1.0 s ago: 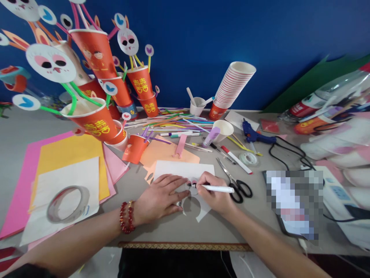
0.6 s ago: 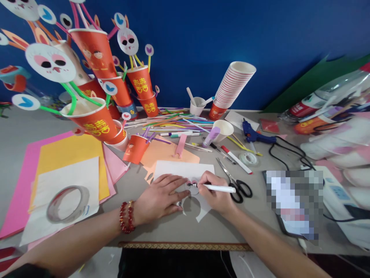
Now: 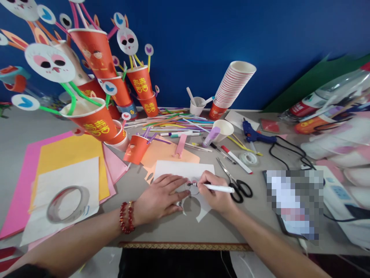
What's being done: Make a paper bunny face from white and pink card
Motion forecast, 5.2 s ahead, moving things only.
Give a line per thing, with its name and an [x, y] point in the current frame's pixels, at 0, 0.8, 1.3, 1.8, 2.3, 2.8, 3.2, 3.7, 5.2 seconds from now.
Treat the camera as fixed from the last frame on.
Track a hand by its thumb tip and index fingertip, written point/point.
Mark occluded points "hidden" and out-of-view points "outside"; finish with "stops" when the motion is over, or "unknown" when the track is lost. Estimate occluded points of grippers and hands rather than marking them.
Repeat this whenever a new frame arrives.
white marker with black tip: [216, 188] [224, 182] [232, 180] [228, 194] [224, 200] [225, 194] [233, 191] [192, 155] [192, 155]
thin pen with black cap: [223, 154] [223, 154] [223, 154] [223, 154] [223, 154] [223, 154] [223, 154] [223, 154] [259, 158]
left hand: [183, 209]/[190, 193] [183, 210]/[191, 194] [183, 208]/[191, 193] [186, 199]/[186, 198] [195, 199]/[193, 197] [205, 204]/[196, 200] [215, 200]/[206, 195] [186, 157]/[179, 154] [172, 158]/[172, 156]
right hand: [201, 183]/[203, 190] [208, 177]/[208, 181] [215, 172]/[216, 176] [209, 195]/[210, 195] [207, 202]/[208, 206] [225, 191]/[218, 207] [234, 184]/[225, 202] [238, 156]/[236, 159] [283, 159]/[281, 161]

